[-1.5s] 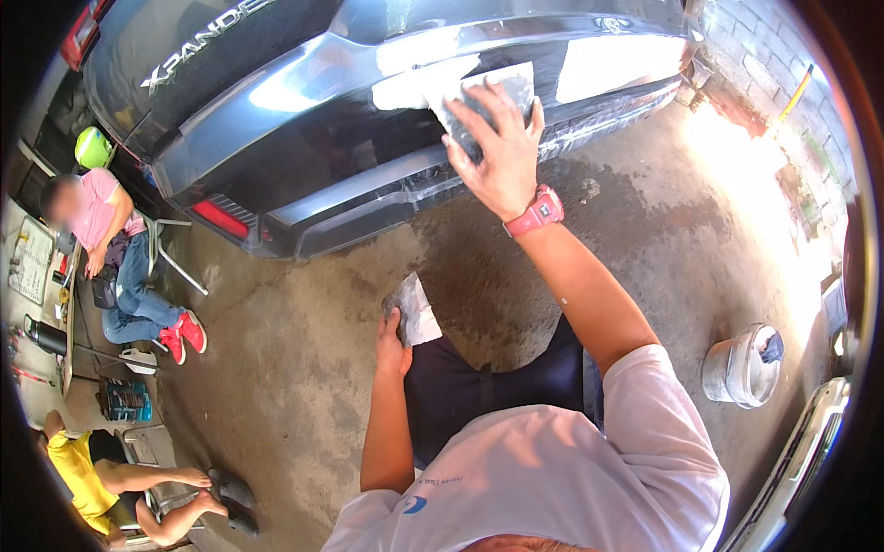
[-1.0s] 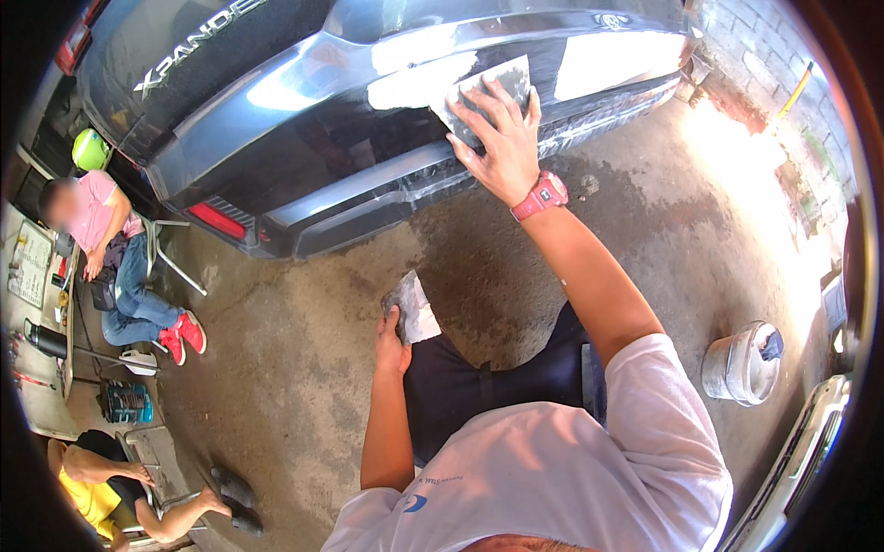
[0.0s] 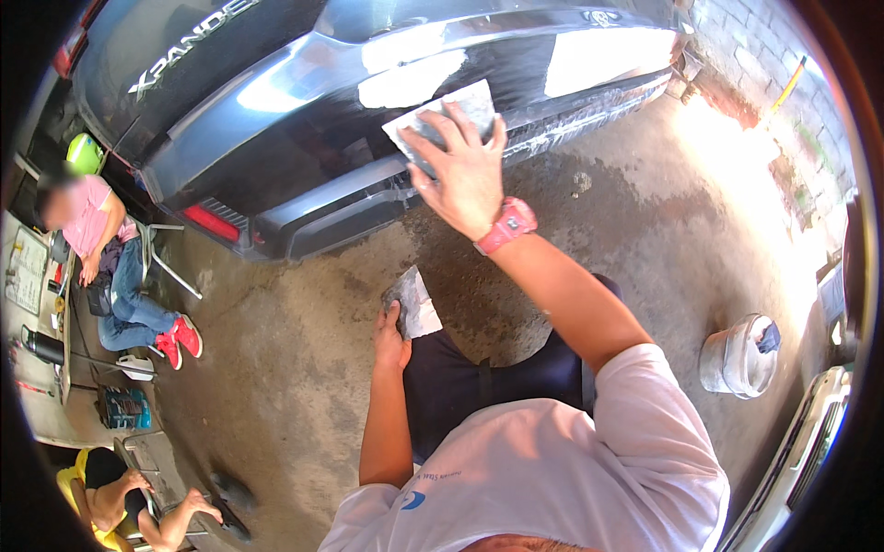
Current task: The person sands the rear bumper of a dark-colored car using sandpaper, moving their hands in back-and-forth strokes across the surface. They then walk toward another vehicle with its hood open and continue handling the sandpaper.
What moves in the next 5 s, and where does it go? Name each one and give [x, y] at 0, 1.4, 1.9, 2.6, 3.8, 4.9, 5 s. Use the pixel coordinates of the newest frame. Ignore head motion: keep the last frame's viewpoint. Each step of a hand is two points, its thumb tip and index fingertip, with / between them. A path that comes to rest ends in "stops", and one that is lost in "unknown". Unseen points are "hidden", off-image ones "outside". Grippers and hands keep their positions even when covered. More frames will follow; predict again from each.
metal putty spreader: [439, 124] [502, 68] [422, 140] [480, 256] [441, 102] [433, 107] [431, 96]
metal putty spreader: [412, 304] [406, 308] [404, 304] [387, 261] [243, 114] stops
left hand: [391, 302]/[394, 297] [386, 307]/[390, 300] [386, 302]/[389, 297] [370, 268]/[366, 257] [223, 86]/[247, 71] stops
right hand: [418, 167]/[404, 132] [487, 81]/[495, 48] [391, 171]/[400, 129] [480, 298]/[457, 275] [410, 140]/[397, 104] [406, 150]/[392, 109] [402, 142]/[388, 100]

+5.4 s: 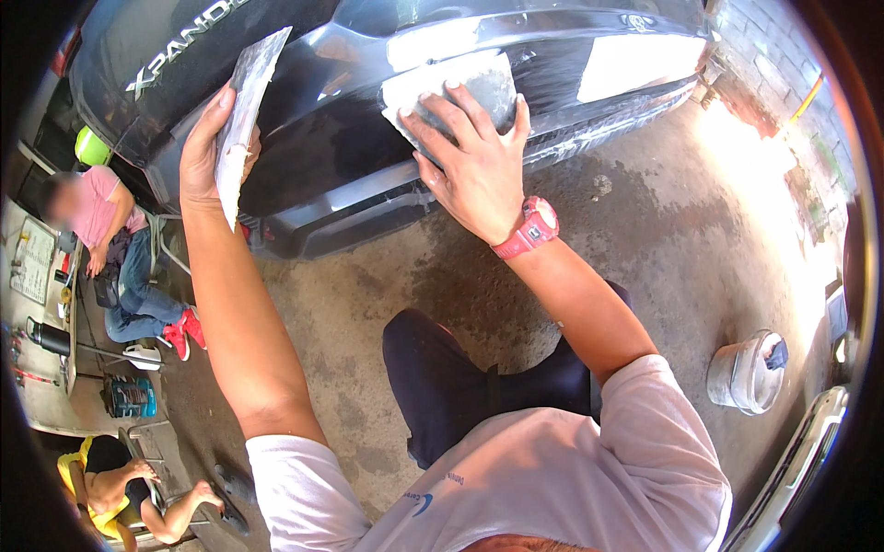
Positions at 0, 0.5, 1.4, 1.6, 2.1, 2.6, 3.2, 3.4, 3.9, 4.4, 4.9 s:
metal putty spreader: [453, 102] [484, 90] [476, 88] [469, 107] [513, 81] [521, 109] [473, 124] [468, 133] [452, 160] [517, 315] [590, 228]
metal putty spreader: [247, 119] [241, 118] [237, 118] [236, 121] [234, 122] [231, 122] [230, 124] [228, 121] [218, 113] [459, 286] [521, 249]
left hand: [222, 89]/[256, 70] [220, 91]/[253, 71] [216, 96]/[249, 70] [215, 98]/[248, 73] [214, 97]/[246, 73] [214, 99]/[243, 75] [214, 99]/[240, 77] [213, 98]/[242, 73] [208, 96]/[236, 68] [448, 281]/[443, 267] [512, 246]/[504, 232]
right hand: [427, 155]/[404, 117] [447, 131]/[441, 88] [436, 132]/[432, 87] [436, 150]/[423, 111] [473, 119]/[471, 76] [487, 143]/[490, 100] [429, 152]/[437, 107] [433, 173]/[431, 131] [430, 200]/[438, 154] [523, 344]/[515, 313] [598, 265]/[571, 231]

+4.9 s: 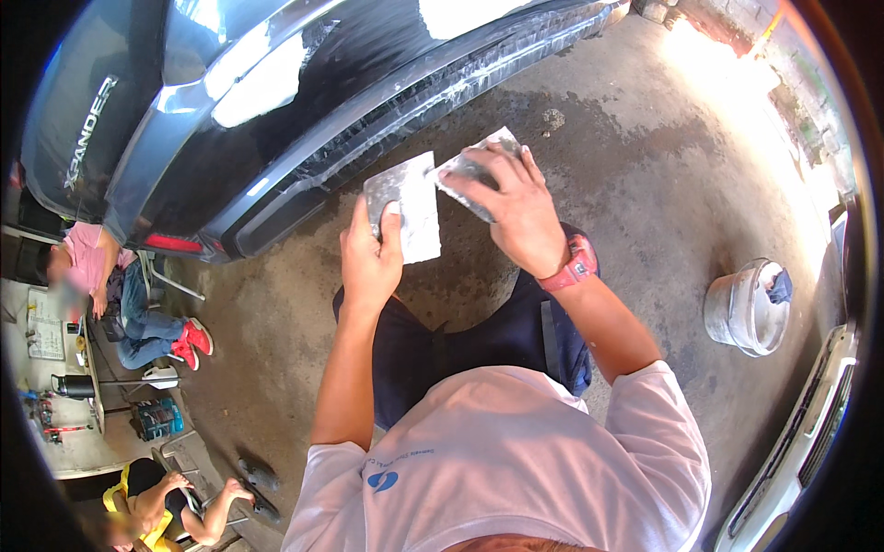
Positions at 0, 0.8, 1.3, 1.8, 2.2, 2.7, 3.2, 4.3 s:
metal putty spreader: [481, 170] outside outside outside outside outside outside outside
metal putty spreader: [405, 208] [152, 155] [132, 179] [133, 180] [130, 184] stops
left hand: [390, 207]/[385, 194] [136, 139]/[145, 131] [124, 158]/[133, 139] stops
right hand: [504, 207]/[453, 178] outside outside outside outside outside outside outside

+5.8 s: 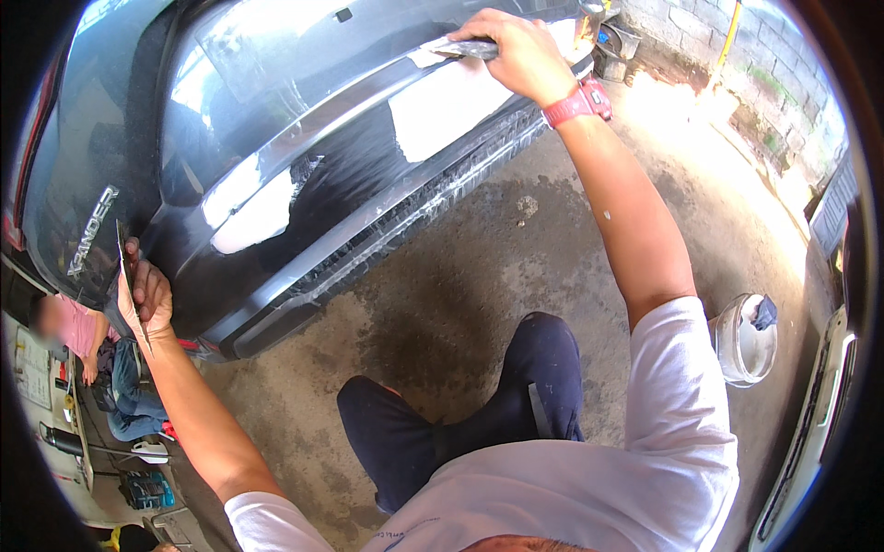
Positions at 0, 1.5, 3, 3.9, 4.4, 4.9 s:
metal putty spreader: [464, 50] [498, 40] [542, 185] [430, 380] [441, 345] [436, 388]
metal putty spreader: [128, 294] [127, 293] [127, 289] [394, 354] [417, 355] [384, 379]
left hand: [123, 265]/[131, 243] [119, 261]/[131, 244] [121, 264]/[132, 244] [379, 355]/[382, 342] [394, 354]/[400, 347] [360, 378]/[355, 387]
right hand: [467, 49]/[455, 37] [509, 39]/[492, 30] [548, 211]/[537, 178] [453, 391]/[414, 380] [449, 361]/[426, 335] [456, 395]/[442, 375]

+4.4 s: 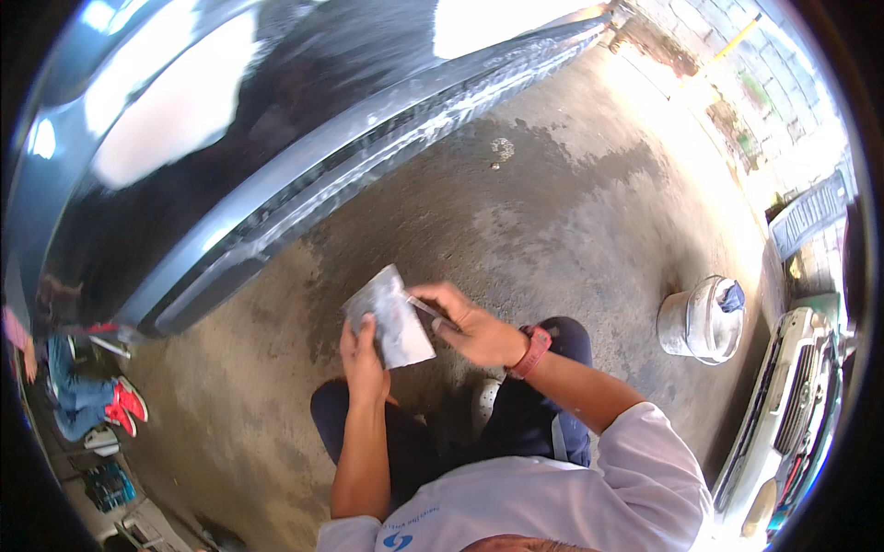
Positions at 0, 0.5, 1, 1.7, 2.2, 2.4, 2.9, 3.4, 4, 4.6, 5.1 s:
metal putty spreader: [428, 309] [419, 362] [500, 519] hidden hidden hidden hidden hidden hidden [844, 207] hidden
metal putty spreader: [389, 317] [348, 348] [340, 428] hidden hidden hidden [803, 85] [816, 109] hidden hidden hidden
left hand: [362, 317]/[366, 307] [321, 351]/[312, 359] [303, 422]/[287, 421] unknown
right hand: [438, 328]/[410, 295] [447, 371]/[424, 343] [516, 531]/[483, 495] unknown

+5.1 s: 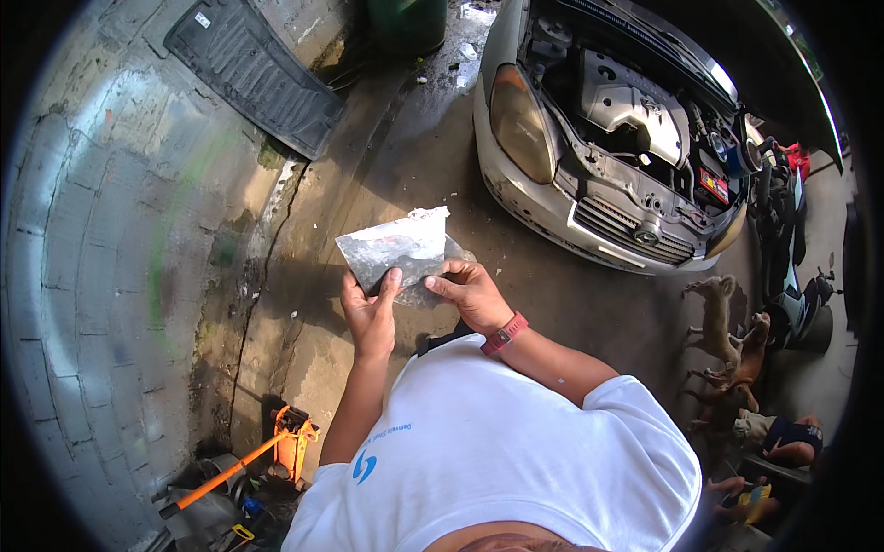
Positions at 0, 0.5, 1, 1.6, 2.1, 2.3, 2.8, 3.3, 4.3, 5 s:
metal putty spreader: [442, 273] [437, 159] [442, 133] [469, 141] [445, 160] [441, 157] [440, 158] [451, 160] [442, 158] [443, 161]
metal putty spreader: [395, 250] [417, 133] [424, 110] [453, 124] [432, 147] stops
left hand: [395, 269]/[375, 253] [425, 236]/[442, 242] [458, 87]/[448, 86] [351, 64]/[369, 75] [329, 99]/[337, 100] [323, 103]/[331, 104] [323, 105]/[330, 106] [342, 101]/[350, 104] [327, 105]/[334, 111] [336, 98]/[344, 107]
right hand: [426, 280]/[424, 276] [441, 153]/[447, 158] [447, 129]/[457, 135] [474, 134]/[472, 135] [448, 146]/[447, 150] [442, 143]/[442, 146] [441, 143]/[441, 147] [453, 144]/[452, 145] [443, 146]/[443, 149] [445, 147]/[445, 150]

